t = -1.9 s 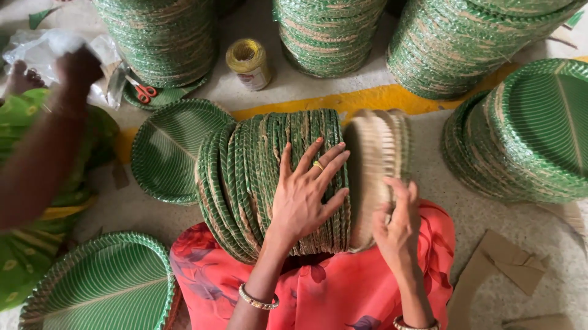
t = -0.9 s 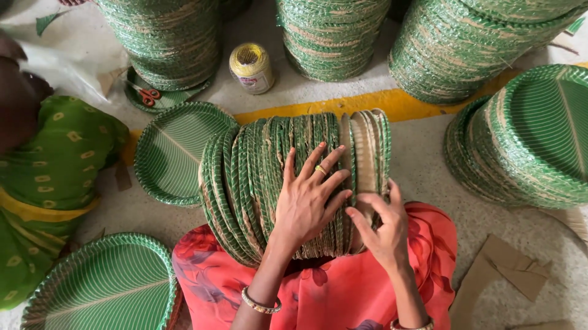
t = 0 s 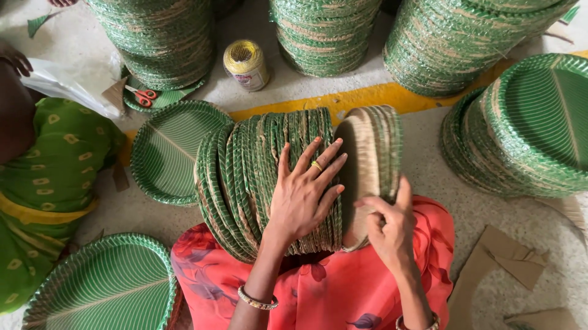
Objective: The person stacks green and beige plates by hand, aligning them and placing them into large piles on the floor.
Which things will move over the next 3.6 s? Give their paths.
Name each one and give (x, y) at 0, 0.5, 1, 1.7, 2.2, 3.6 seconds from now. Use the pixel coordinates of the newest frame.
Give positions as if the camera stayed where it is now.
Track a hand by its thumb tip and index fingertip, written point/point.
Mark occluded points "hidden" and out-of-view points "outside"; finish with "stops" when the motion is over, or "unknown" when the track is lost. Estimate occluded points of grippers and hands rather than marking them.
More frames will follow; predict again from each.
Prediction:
left hand: (341, 188)/(342, 152) (339, 188)/(343, 153) (340, 186)/(343, 150) (350, 190)/(334, 140) stops
right hand: (379, 213)/(363, 200) (373, 205)/(376, 188) (337, 217)/(346, 202) (340, 221)/(347, 205) (364, 215)/(352, 208) (328, 220)/(336, 210)

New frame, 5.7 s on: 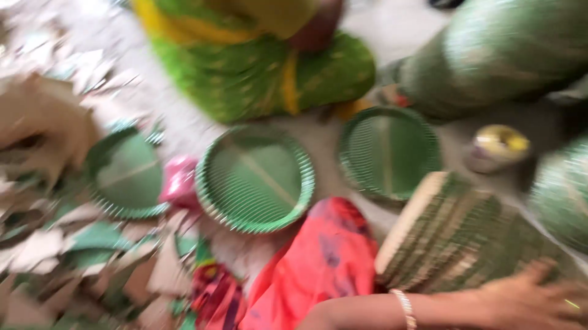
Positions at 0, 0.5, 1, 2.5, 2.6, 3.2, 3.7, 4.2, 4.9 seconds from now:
stack of green and beige plates: (464, 248) (470, 240) (475, 232) (523, 292) (524, 292) (513, 283) (512, 282) stops
small stack of green leaf-pattern plates: hidden (349, 121) (317, 161) stops

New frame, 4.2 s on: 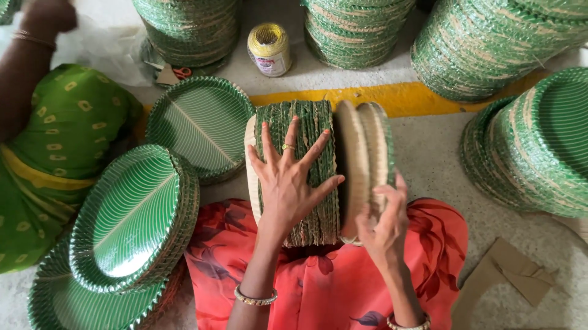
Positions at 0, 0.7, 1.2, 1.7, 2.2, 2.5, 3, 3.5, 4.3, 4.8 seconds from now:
stack of green and beige plates: (301, 172) (300, 173) (302, 173) (301, 171) (297, 172) (294, 171) (296, 170) (291, 171) (287, 171) (284, 172)
left hand: (343, 179)/(327, 132) (341, 178)/(323, 131) (342, 180)/(321, 131) (342, 179)/(321, 130) (342, 187)/(319, 130) (336, 193)/(319, 131) (334, 192)/(318, 133) (337, 195)/(318, 133) (337, 194)/(313, 130) (333, 190)/(312, 130)
right hand: (364, 202)/(370, 190) (373, 206)/(363, 193) (357, 203)/(360, 192) (346, 207)/(353, 201) (332, 211)/(339, 201) (365, 208)/(363, 191) (335, 212)/(343, 206) (329, 213)/(337, 207) (331, 211)/(336, 204) (343, 206)/(351, 197)

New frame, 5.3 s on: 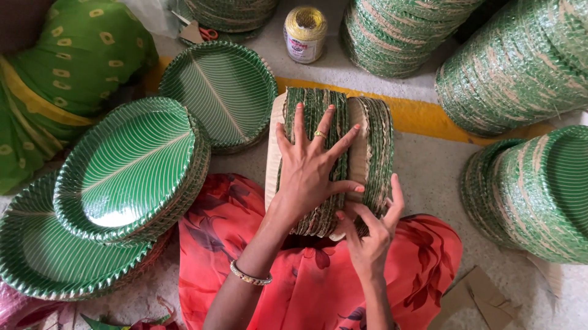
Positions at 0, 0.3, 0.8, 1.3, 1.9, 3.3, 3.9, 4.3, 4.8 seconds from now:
stack of green and beige plates: (316, 162) (316, 163) (315, 162) (311, 160) (302, 159) (322, 166) (323, 165) (327, 165) (330, 166)
small stack of green leaf-pattern plates: hidden hidden hidden hidden (374, 160) (418, 127) stops
left hand: (363, 192)/(356, 125) (361, 191)/(359, 126) (361, 189)/(358, 126) (363, 186)/(356, 127) (359, 179)/(351, 139) (358, 192)/(360, 137) (353, 186)/(356, 135) (356, 187)/(351, 127) (355, 187)/(351, 129)
right hand: (339, 212)/(346, 206) (360, 211)/(362, 203) (345, 210)/(354, 203) (339, 212)/(347, 207) (337, 205)/(392, 193) (351, 209)/(353, 188) (350, 209)/(350, 202) (361, 207)/(361, 197) (372, 209)/(357, 201)

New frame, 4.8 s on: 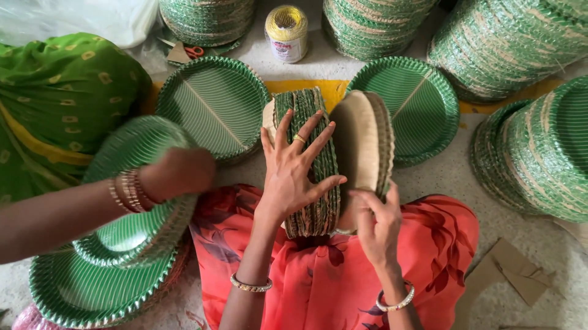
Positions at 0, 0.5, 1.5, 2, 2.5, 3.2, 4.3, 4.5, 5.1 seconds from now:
left hand: (346, 180)/(331, 124) (344, 178)/(323, 119) (344, 181)/(328, 122) (331, 166)/(331, 125) (328, 163)/(330, 123) (330, 163)/(328, 122) (346, 167)/(343, 126) (339, 163)/(340, 126) (338, 164)/(336, 129)
right hand: (369, 199)/(353, 193) (375, 204)/(361, 189) (343, 202)/(350, 193) (328, 208)/(338, 196) (374, 205)/(363, 188) (377, 204)/(376, 180) (335, 205)/(342, 198) (339, 205)/(345, 195) (334, 207)/(347, 198)

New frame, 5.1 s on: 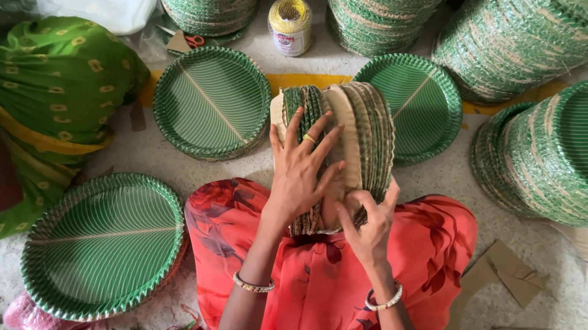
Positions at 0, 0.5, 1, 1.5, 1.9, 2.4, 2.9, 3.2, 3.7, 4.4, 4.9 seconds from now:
stack of green and beige plates: (331, 158) (331, 157) (334, 157) (344, 160) (340, 157) (342, 159) (342, 160) (330, 159) (325, 164) (339, 165) (341, 164)
left hand: (342, 162)/(341, 126) (337, 158)/(344, 122) (330, 168)/(345, 145) (338, 168)/(339, 143) (334, 170)/(341, 154) (329, 175)/(338, 161) (343, 169)/(346, 144) (338, 169)/(335, 147) (362, 191)/(357, 146) stops
right hand: (336, 206)/(350, 197) (343, 192)/(343, 192) (336, 191)/(350, 180) (358, 182)/(373, 180) (346, 185)/(344, 174) (344, 190)/(363, 172) (347, 188)/(378, 161) (337, 194)/(388, 159) (361, 203)/(347, 189) (360, 205)/(362, 194) (360, 198)/(366, 184)

